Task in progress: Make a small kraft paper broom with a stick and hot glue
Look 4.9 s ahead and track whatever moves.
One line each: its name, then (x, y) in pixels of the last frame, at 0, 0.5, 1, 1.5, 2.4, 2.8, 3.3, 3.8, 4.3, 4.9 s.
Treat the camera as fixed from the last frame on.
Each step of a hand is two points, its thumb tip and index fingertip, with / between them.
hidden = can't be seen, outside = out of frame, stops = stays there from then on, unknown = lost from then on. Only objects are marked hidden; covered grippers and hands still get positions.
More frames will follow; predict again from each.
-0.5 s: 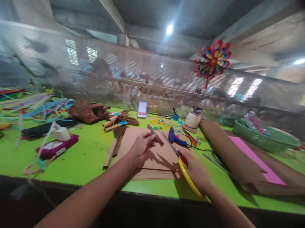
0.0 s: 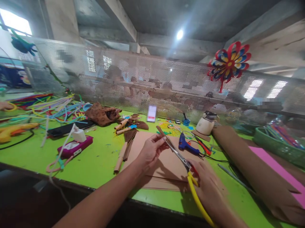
pleated kraft paper piece: (164, 137) (164, 137) (165, 137) (166, 138) (166, 138) (167, 139) (168, 139) (171, 142) (173, 145) (173, 145)
left hand: (168, 139)/(167, 138) (168, 139)/(167, 137) (168, 139)/(167, 139) (169, 140)/(167, 140) (168, 140)/(167, 140) (169, 140)/(168, 140) (168, 139)/(168, 139) (170, 142)/(170, 142) (172, 143)/(171, 144) (173, 144)/(172, 144)
right hand: (192, 179)/(186, 163) (193, 181)/(187, 162) (194, 182)/(187, 163) (194, 183)/(186, 165) (194, 184)/(186, 166) (194, 182)/(187, 167) (195, 184)/(187, 169) (194, 183)/(186, 166) (192, 182)/(186, 165) (188, 181)/(183, 165)

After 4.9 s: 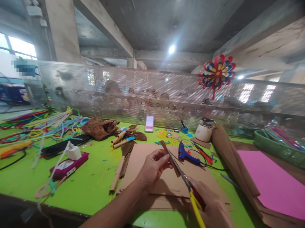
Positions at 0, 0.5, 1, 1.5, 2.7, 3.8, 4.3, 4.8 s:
yellow and red handled scissors: (190, 187) (188, 186) (188, 187) (189, 188) (188, 187) (225, 189) (288, 166) (265, 190)
pleated kraft paper piece: (170, 158) (169, 157) (169, 157) (170, 158) (173, 165) (170, 164) (173, 166) (173, 168)
left hand: (170, 157)/(170, 157) (169, 156)/(169, 156) (169, 155)/(168, 156) (169, 156)/(169, 158) (174, 162)/(172, 165) (172, 163)/(169, 163) (174, 167)/(171, 166) (178, 168)/(173, 167)
right hand: (190, 197)/(184, 179) (193, 196)/(184, 177) (190, 196)/(184, 177) (194, 198)/(185, 177) (191, 196)/(184, 176) (227, 197)/(220, 185) (280, 169)/(281, 161) (258, 168)/(261, 172)

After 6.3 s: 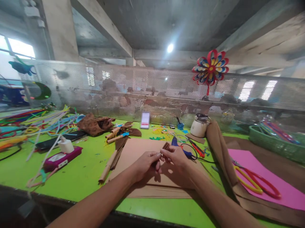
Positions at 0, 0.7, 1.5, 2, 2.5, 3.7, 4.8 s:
left hand: (161, 154)/(163, 161) (171, 152)/(168, 159) (167, 153)/(165, 156) unknown
right hand: (160, 150)/(164, 157) (165, 147)/(167, 150) (163, 150)/(164, 152) (163, 153)/(166, 155) stops

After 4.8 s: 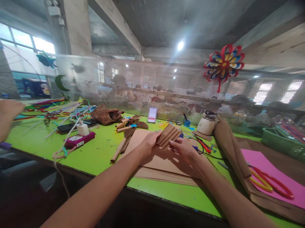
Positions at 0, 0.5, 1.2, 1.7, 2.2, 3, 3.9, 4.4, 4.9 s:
pleated kraft paper piece: (168, 136) (171, 133) (172, 135) (165, 130) (165, 133) (170, 135) (170, 132) (168, 143) (168, 143)
left hand: (163, 132)/(168, 137) (166, 135)/(166, 138) (168, 136)/(168, 138) (162, 132)/(161, 133) unknown
right hand: (170, 142)/(170, 144) (183, 129)/(182, 136) (180, 132)/(179, 137) (175, 134)/(175, 139) (178, 151)/(174, 143) (181, 141)/(175, 139) (178, 133)/(175, 130) (174, 139)/(173, 137) (172, 140)/(171, 137)

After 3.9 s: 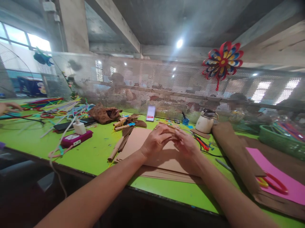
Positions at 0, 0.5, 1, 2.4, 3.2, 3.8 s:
pleated kraft paper piece: (168, 130) (166, 141) (165, 141) (169, 140) stops
left hand: (171, 140)/(175, 137) (166, 132)/(167, 138) (166, 133)/(166, 137) unknown
right hand: (176, 131)/(173, 129) (171, 137)/(171, 135) (170, 138)/(169, 135) (178, 128)/(177, 137) stops

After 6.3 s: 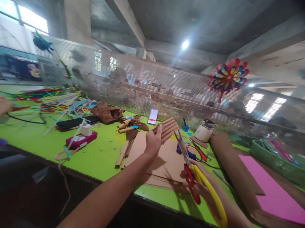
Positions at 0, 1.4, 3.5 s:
yellow and red handled scissors: (189, 167) (175, 162) (175, 160)
pleated kraft paper piece: (165, 130) (168, 130) (171, 133)
left hand: (162, 126)/(164, 127) (162, 127)/(164, 129) (167, 131)/(167, 133)
right hand: (191, 182)/(187, 164) (168, 157)/(168, 157) (171, 157)/(170, 153)

